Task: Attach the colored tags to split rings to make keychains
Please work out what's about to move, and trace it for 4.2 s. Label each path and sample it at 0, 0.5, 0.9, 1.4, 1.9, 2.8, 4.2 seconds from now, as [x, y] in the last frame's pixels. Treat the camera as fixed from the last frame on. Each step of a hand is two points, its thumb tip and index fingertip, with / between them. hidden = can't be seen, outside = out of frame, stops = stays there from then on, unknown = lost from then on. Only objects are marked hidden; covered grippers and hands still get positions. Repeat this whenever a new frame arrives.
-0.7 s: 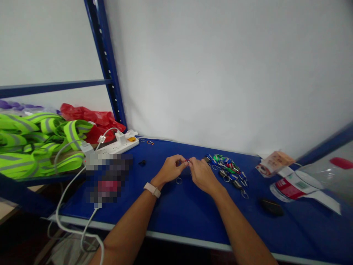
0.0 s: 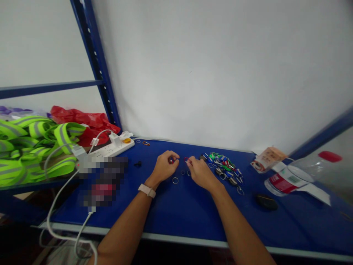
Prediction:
red key tag: [171, 160] [171, 162] [172, 159] [173, 161] [177, 163] [180, 162] [172, 156]
left hand: [176, 161]/[179, 158] [174, 166]/[173, 159] [173, 161]/[176, 154] [175, 163]/[178, 156] [179, 166]/[182, 159] [183, 167]/[184, 157] [177, 158]/[174, 152]
right hand: [188, 162]/[188, 165] [187, 166]/[188, 165] [183, 174]/[184, 171] [183, 173]/[183, 172] [182, 166]/[181, 168] [184, 162]/[185, 166] [176, 184]/[176, 180]

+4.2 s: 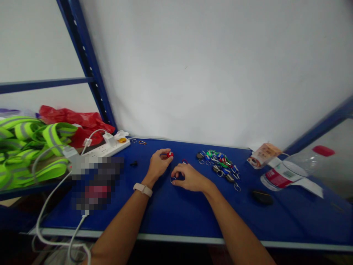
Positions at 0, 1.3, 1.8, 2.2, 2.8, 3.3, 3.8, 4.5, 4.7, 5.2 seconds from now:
red key tag: [168, 155] [171, 156] [170, 156] [172, 157] [172, 159] [171, 158] [170, 156] [170, 156] [173, 157] [175, 158]
metal split ring: [173, 179] [178, 162] [177, 161] [177, 162] [176, 163] [174, 164] [173, 161] [175, 159] [177, 157] [179, 157]
right hand: [173, 183]/[173, 179] [181, 162]/[181, 163] [180, 162]/[180, 163] [180, 162]/[180, 164] [179, 162]/[179, 165] [176, 164]/[175, 164] [173, 163]/[175, 166] [175, 161]/[175, 163] [178, 157]/[177, 159] [181, 155]/[180, 156]

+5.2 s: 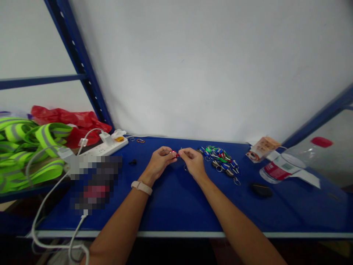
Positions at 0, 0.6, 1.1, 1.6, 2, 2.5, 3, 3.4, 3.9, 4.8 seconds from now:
metal split ring: [178, 154] [172, 161] [175, 161] [174, 164] [174, 164] stops
left hand: [177, 154]/[171, 152] [174, 152]/[170, 148] [178, 155]/[173, 148] [180, 158]/[176, 156] [181, 159]/[178, 156] [181, 160]/[179, 157] [180, 159]/[177, 156] [181, 158]/[178, 156] [182, 159]/[178, 158] [180, 156]/[177, 155]

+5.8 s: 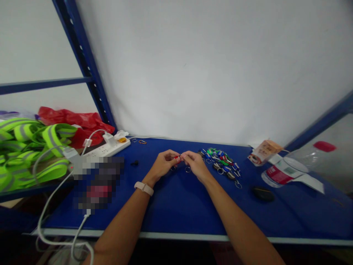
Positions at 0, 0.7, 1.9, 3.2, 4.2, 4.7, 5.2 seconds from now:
red key tag: [178, 159] [176, 160] [174, 159] [176, 162] [175, 160] [183, 157] [186, 159]
small red carabiner: hidden [186, 162] [186, 161] [181, 159] [181, 155] [187, 154] [189, 157]
left hand: [183, 160]/[181, 158] [181, 157]/[178, 155] [178, 154]/[175, 154] [181, 156]/[181, 156] [177, 154]/[178, 155] [174, 152]/[172, 156] [177, 154]/[171, 161]
right hand: [182, 154]/[181, 159] [187, 153]/[185, 156] [186, 162]/[188, 162] [181, 160]/[181, 163] [183, 155]/[183, 161] [191, 151]/[190, 157] [193, 158]/[188, 156]

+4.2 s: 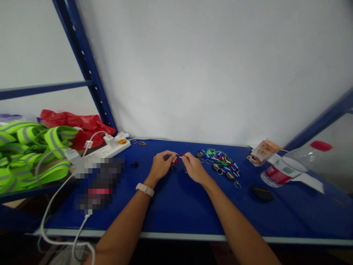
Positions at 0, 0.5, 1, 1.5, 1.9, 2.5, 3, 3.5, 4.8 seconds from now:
red key tag: [175, 160] [183, 158] [186, 160] [182, 164] [182, 166] hidden hidden [186, 161] [186, 161]
small red carabiner: [180, 155] [187, 154] [189, 158] hidden hidden hidden hidden [189, 157] [189, 157]
left hand: [177, 154]/[178, 155] [174, 153]/[172, 157] [176, 155]/[171, 161] [174, 154]/[171, 158] [173, 155]/[169, 160] [173, 154]/[170, 160] [173, 156]/[170, 161] [172, 157]/[169, 160] [178, 163]/[184, 158]
right hand: [183, 156]/[183, 162] [190, 152]/[190, 158] [193, 158]/[188, 157] [183, 166]/[178, 165] [173, 167]/[178, 171] [178, 161]/[182, 167] [146, 115]/[159, 121] [197, 169]/[204, 175] [196, 172]/[192, 170]

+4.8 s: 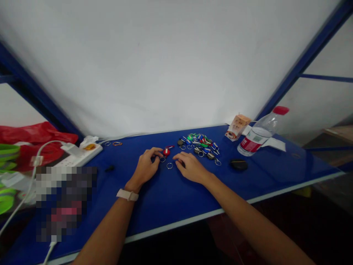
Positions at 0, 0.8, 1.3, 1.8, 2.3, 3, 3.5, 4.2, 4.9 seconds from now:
red key tag: [166, 152] [165, 149] [164, 149] [171, 152] [181, 149] [181, 151] [181, 151] [181, 151] hidden
metal split ring: hidden hidden [160, 156] [169, 159] [179, 155] [178, 156] [178, 156] [178, 156] hidden
black key tag with clip: [181, 142] [181, 142] [181, 142] [181, 142] [181, 142] [181, 142] [180, 142] [174, 138] [162, 147]
right hand: [177, 162]/[173, 160] [173, 151]/[169, 151] [183, 143]/[180, 144] [175, 152]/[171, 150] [184, 144]/[181, 142] [186, 137]/[183, 133] [177, 141]/[183, 140] [176, 133]/[173, 137] [163, 146]/[161, 143]

